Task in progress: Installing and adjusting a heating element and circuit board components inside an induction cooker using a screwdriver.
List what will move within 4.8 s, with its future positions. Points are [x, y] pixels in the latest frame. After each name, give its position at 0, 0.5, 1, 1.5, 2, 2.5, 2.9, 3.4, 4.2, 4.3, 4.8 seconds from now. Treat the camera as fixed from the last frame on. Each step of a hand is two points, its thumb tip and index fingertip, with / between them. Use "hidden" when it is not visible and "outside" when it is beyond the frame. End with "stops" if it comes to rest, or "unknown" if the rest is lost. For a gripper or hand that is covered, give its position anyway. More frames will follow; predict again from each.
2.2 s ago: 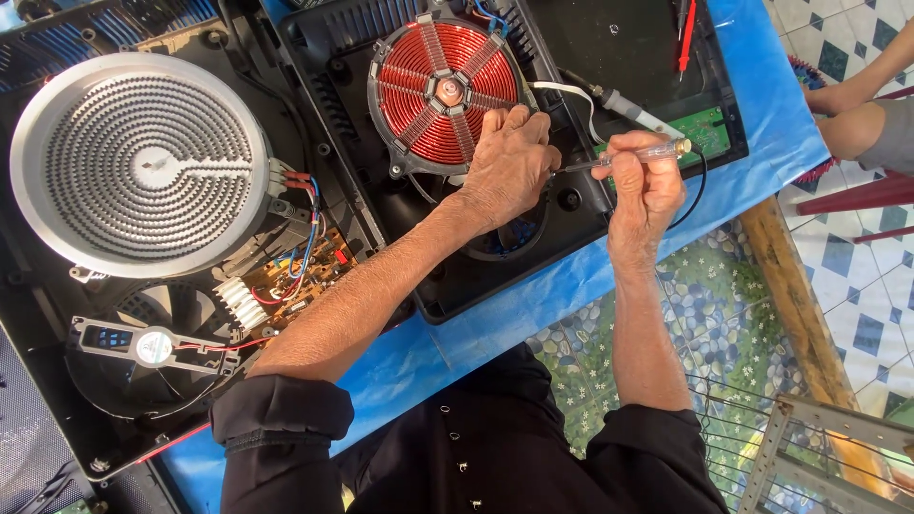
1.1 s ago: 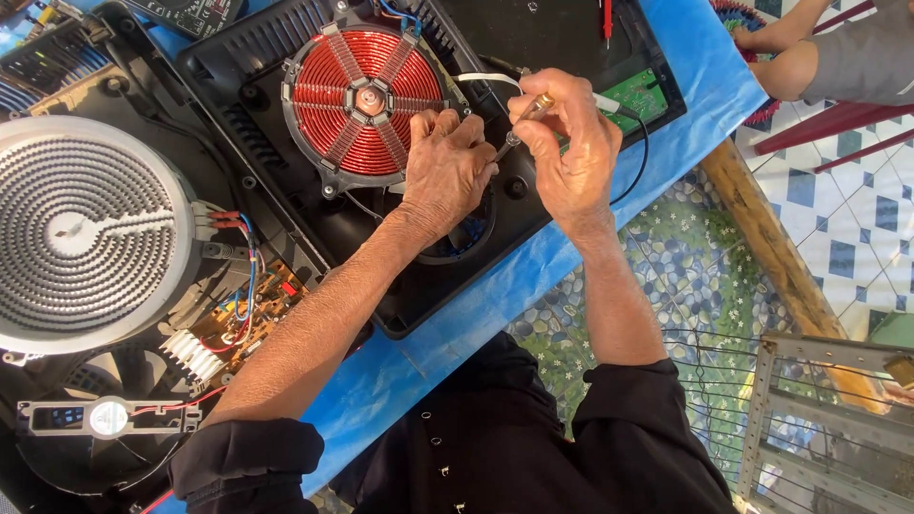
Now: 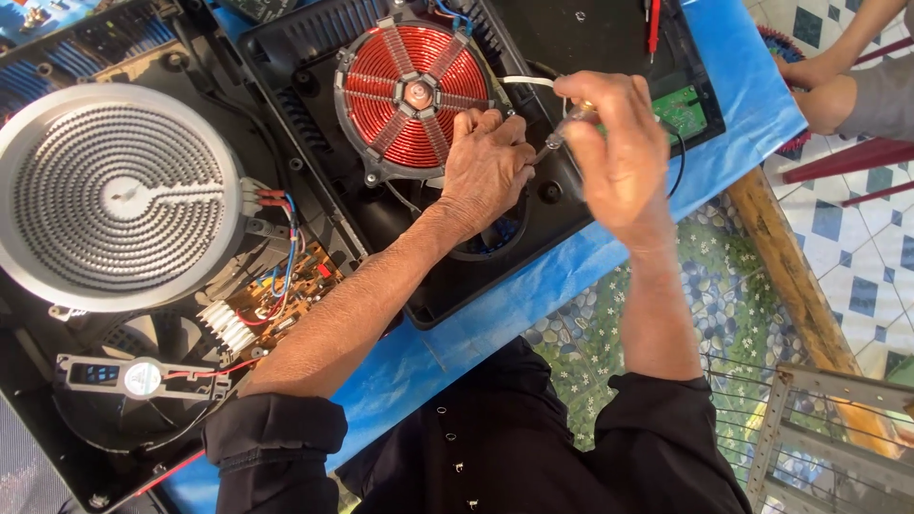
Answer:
clear-handled screwdriver with brass cap: [560, 134] [565, 138] [566, 135] [561, 138] [558, 136] [558, 143] [564, 137] [566, 146] [564, 154] [572, 149] [572, 144]
left hand: [528, 166]/[523, 164] [527, 162]/[527, 166] [518, 155]/[527, 167] [549, 167]/[534, 153] [547, 159]/[530, 154] [542, 167]/[523, 165] [535, 168]/[521, 167] stops
right hand: [580, 116]/[562, 92] [577, 109]/[581, 106] [578, 93]/[604, 109] [585, 96]/[581, 101] [576, 109]/[569, 94] [571, 130]/[556, 112] [554, 122]/[551, 102] [537, 139]/[567, 130] [569, 162]/[553, 141] [574, 146]/[569, 139] [556, 137]/[577, 136]

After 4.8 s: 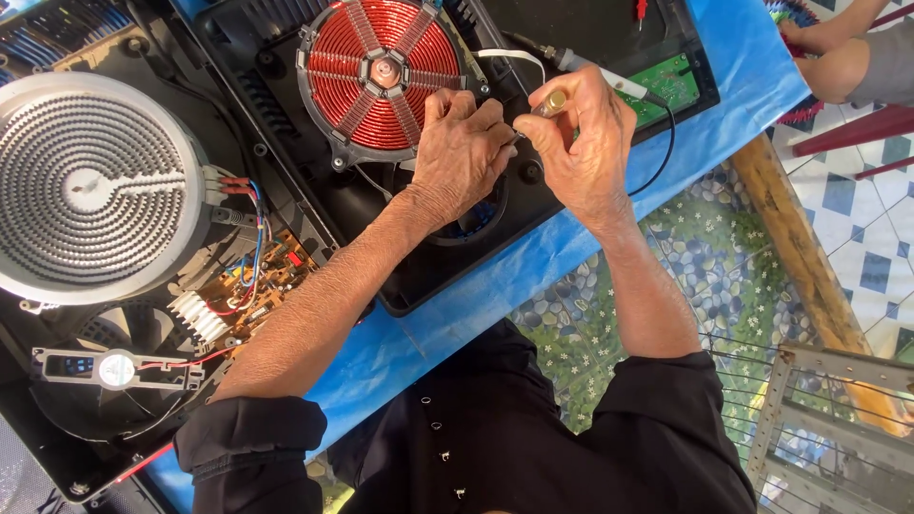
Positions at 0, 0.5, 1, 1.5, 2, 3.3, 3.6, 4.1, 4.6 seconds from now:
clear-handled screwdriver with brass cap: [536, 117] [540, 133] [536, 132] [474, 168] [416, 193] [392, 198] [398, 197] [384, 204] [396, 197]
left hand: [510, 150]/[500, 140] [443, 216]/[429, 190] [429, 214]/[428, 197] [408, 179]/[423, 172] [391, 208]/[395, 211] [402, 215]/[393, 211] [402, 215]/[389, 214] [404, 217]/[378, 215] [407, 211]/[389, 203]
right hand: [517, 110]/[542, 108] [532, 122]/[545, 121] [520, 126]/[536, 116] [475, 156]/[490, 145] [411, 191]/[425, 174] [383, 194]/[377, 173] [385, 188]/[397, 164] [363, 210]/[361, 195] [382, 205]/[375, 183]

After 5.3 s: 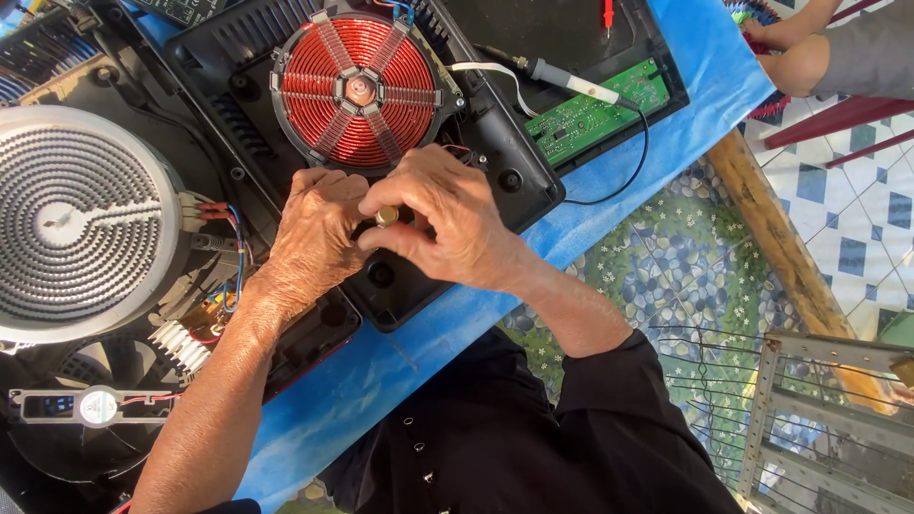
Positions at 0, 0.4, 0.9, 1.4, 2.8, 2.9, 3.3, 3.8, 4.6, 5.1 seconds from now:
clear-handled screwdriver with brass cap: [381, 218] [374, 223] [365, 226] [358, 218] [367, 224] [370, 219] [375, 226] [382, 216] [389, 210] [391, 237]
left hand: [386, 224]/[361, 237] [387, 222]/[362, 222] [388, 238]/[385, 227] [380, 233]/[357, 231] [375, 227]/[377, 240] [377, 224]/[374, 238] [393, 233]/[384, 234] [398, 228]/[391, 228] [388, 229]/[381, 230] [393, 220]/[393, 222]
right hand: [354, 244]/[358, 206] [378, 222]/[348, 222] [358, 243]/[332, 234] [334, 243]/[331, 203] [360, 211]/[353, 200] [362, 198]/[360, 180] [385, 216]/[369, 196] [374, 199]/[397, 178] [382, 190]/[382, 195] [389, 220]/[391, 221]

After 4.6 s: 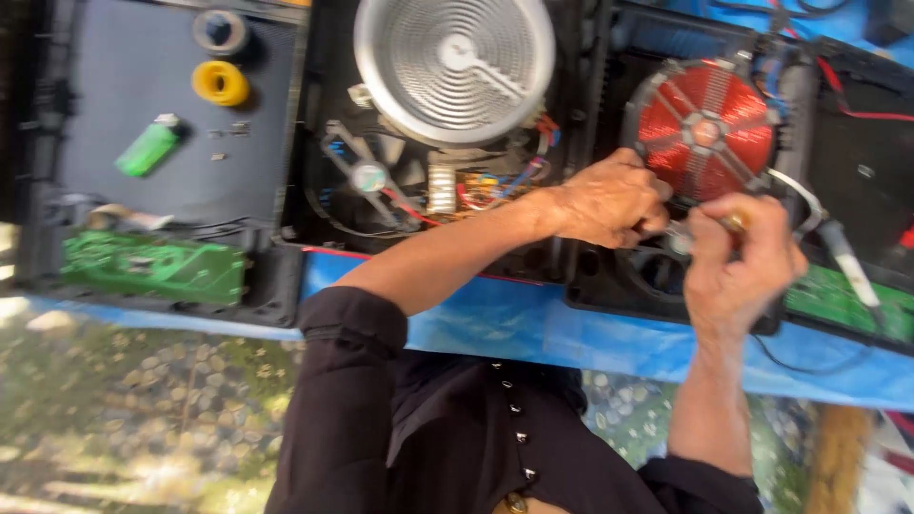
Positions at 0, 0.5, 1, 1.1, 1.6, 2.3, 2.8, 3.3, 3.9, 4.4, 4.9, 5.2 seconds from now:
clear-handled screwdriver with brass cap: [700, 228] [676, 246] [710, 253] [681, 247] [586, 248] [567, 258] [536, 265] [552, 268] [550, 264] [547, 255] [547, 246] [550, 246]
left hand: [626, 237]/[626, 233] [629, 234]/[634, 235] [512, 200]/[514, 192] [476, 207]/[472, 212] [495, 260]/[489, 259] [489, 245]/[486, 244] [487, 223]/[486, 227] [494, 217]/[488, 225] [498, 218]/[489, 225] [507, 217]/[494, 231] [513, 201]/[510, 215] [501, 208]/[491, 219]
right hand: [711, 211]/[710, 215] [692, 234]/[691, 236] [776, 257]/[770, 252] [740, 240]/[738, 241] [600, 252]/[612, 245] [573, 265]/[583, 255] [531, 300]/[539, 287] [551, 295]/[555, 274] [551, 278]/[557, 263] [547, 263]/[553, 254] [549, 249]/[554, 242] [553, 250]/[559, 242]

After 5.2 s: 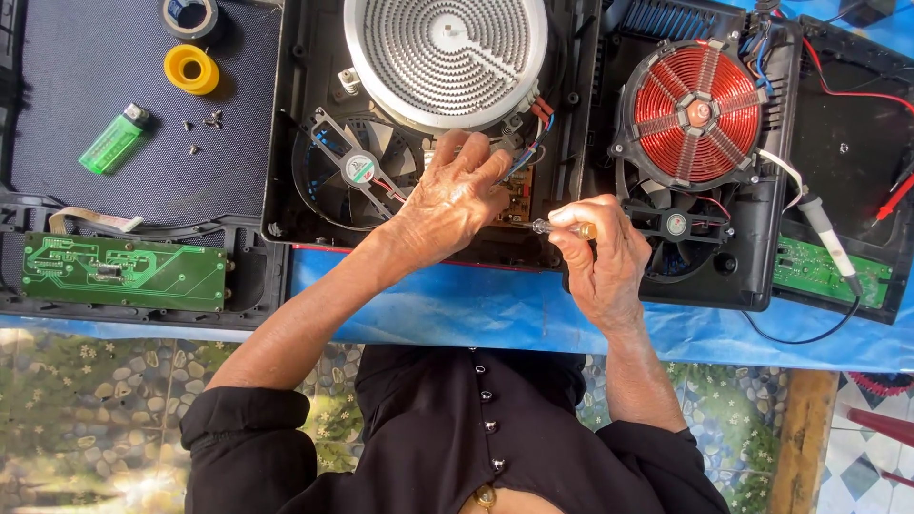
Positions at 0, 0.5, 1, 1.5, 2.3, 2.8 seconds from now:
left hand: [493, 191]/[483, 202] [510, 203]/[496, 218] [516, 202]/[502, 209] [505, 190]/[486, 204] [482, 210]/[480, 221] [404, 138]/[410, 168]

